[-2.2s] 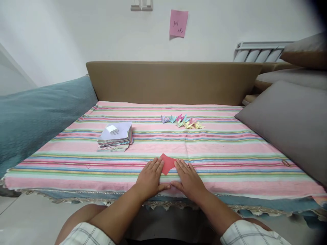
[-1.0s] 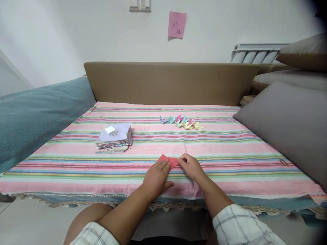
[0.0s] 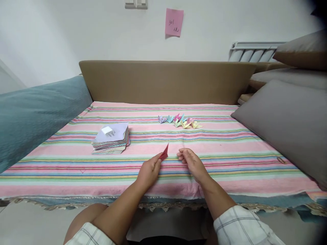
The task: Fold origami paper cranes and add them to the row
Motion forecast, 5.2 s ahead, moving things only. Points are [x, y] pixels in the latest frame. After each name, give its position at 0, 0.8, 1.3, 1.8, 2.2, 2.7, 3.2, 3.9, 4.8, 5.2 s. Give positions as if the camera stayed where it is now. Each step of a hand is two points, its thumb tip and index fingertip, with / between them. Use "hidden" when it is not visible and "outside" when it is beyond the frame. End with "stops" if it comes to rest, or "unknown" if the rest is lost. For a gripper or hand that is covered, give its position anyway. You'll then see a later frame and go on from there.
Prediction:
red origami paper: [165, 154] [169, 171] [171, 173] [171, 174] [172, 172] [171, 172] stops
left hand: [162, 160]/[165, 153] [163, 164]/[165, 157] [168, 172]/[172, 167] [168, 171]/[171, 166] [168, 172]/[171, 167] [165, 172]/[169, 163] [167, 188]/[168, 168] [166, 173]/[168, 168] [162, 174]/[167, 168] [163, 169]/[163, 170]
right hand: [185, 150]/[179, 151] [171, 164]/[171, 161] [174, 164]/[167, 161] [171, 159]/[165, 157] [175, 156]/[170, 148] [178, 168]/[170, 166] [176, 180]/[170, 166] [175, 178]/[171, 167] [176, 173]/[170, 167] [172, 167]/[172, 168]

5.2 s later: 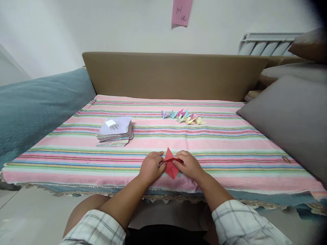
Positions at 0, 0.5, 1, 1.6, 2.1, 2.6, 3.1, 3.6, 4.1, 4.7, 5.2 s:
red origami paper: [171, 164] [172, 163] [172, 162] [172, 162] [172, 161] [172, 161] [171, 156] stops
left hand: [165, 163]/[165, 163] [167, 160]/[164, 165] [167, 160]/[164, 163] [163, 160]/[166, 159] [165, 161]/[165, 161] [167, 162]/[166, 163] [170, 164]/[165, 167] [165, 162]/[163, 159] [164, 157]/[164, 156] [164, 156]/[161, 159] [164, 157]/[161, 157]
right hand: [174, 161]/[173, 162] [174, 158]/[177, 162] [172, 157]/[174, 159] [170, 157]/[175, 160] [169, 156]/[174, 159] [170, 155]/[174, 156] [174, 155]/[173, 149] [168, 162]/[165, 159] [168, 163]/[169, 166] stops

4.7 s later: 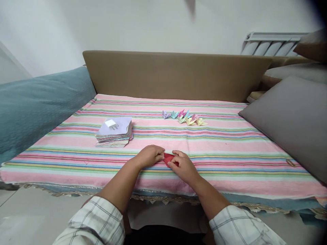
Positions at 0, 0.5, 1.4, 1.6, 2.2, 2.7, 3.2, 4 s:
left hand: [164, 157]/[161, 161] [164, 159]/[161, 159] [163, 154]/[163, 156] [163, 154]/[162, 155] [161, 149]/[163, 146] [163, 175]/[170, 164] [163, 177]/[170, 163] [165, 178]/[171, 165]
right hand: [170, 163]/[170, 167] [169, 163]/[171, 166] [167, 160]/[166, 157] [168, 161]/[167, 159] [169, 161]/[167, 161] [170, 161]/[167, 159] [171, 161]/[167, 158] [171, 156]/[170, 158]

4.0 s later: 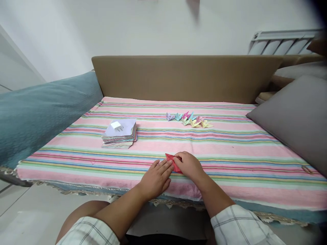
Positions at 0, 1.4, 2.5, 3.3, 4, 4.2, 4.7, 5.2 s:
right hand: [175, 158]/[174, 160] [176, 157]/[177, 162] [184, 175]/[183, 175] [187, 177]/[189, 180] [189, 183]/[180, 172] [190, 182]/[182, 174] [178, 181]/[175, 175] [176, 175]/[174, 170]

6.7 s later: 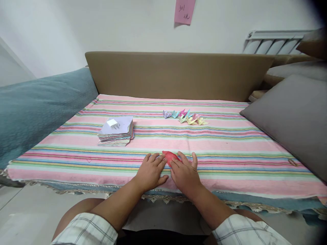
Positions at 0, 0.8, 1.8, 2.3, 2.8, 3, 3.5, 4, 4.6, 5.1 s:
left hand: [168, 177]/[168, 160] [167, 176]/[167, 160] [168, 163]/[170, 157] [174, 172]/[174, 162] [169, 165]/[169, 166] [165, 163]/[166, 164] [159, 162]/[162, 163] [161, 161]/[159, 162] [165, 167]/[165, 164] [163, 163]/[158, 164]
right hand: [172, 167]/[169, 163] [172, 167]/[168, 163] [177, 164]/[175, 159] [174, 166]/[171, 161] [173, 165]/[174, 163] [173, 163]/[174, 163] [171, 161]/[173, 164] [170, 159]/[175, 164] [170, 163]/[171, 165] [171, 159]/[173, 164]

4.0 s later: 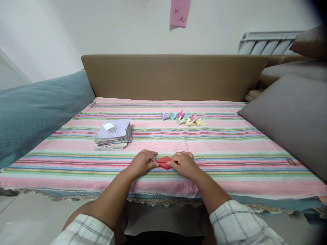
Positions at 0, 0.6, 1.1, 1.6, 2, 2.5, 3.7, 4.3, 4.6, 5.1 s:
left hand: [159, 165]/[157, 166] [163, 171]/[164, 167] [161, 166]/[156, 167] [161, 164]/[156, 166] [161, 164]/[156, 166] [160, 164]/[157, 159] [156, 163]/[155, 163] [146, 160]/[150, 158] [158, 176]/[169, 164] [162, 180]/[171, 168]
right hand: [169, 162]/[174, 167] [169, 167]/[170, 168] [170, 163]/[172, 167] [169, 161]/[174, 168] [169, 163]/[174, 167] [169, 164]/[174, 166] [168, 164]/[166, 161] [168, 164]/[166, 161] [168, 164]/[167, 162] [174, 161]/[174, 164]

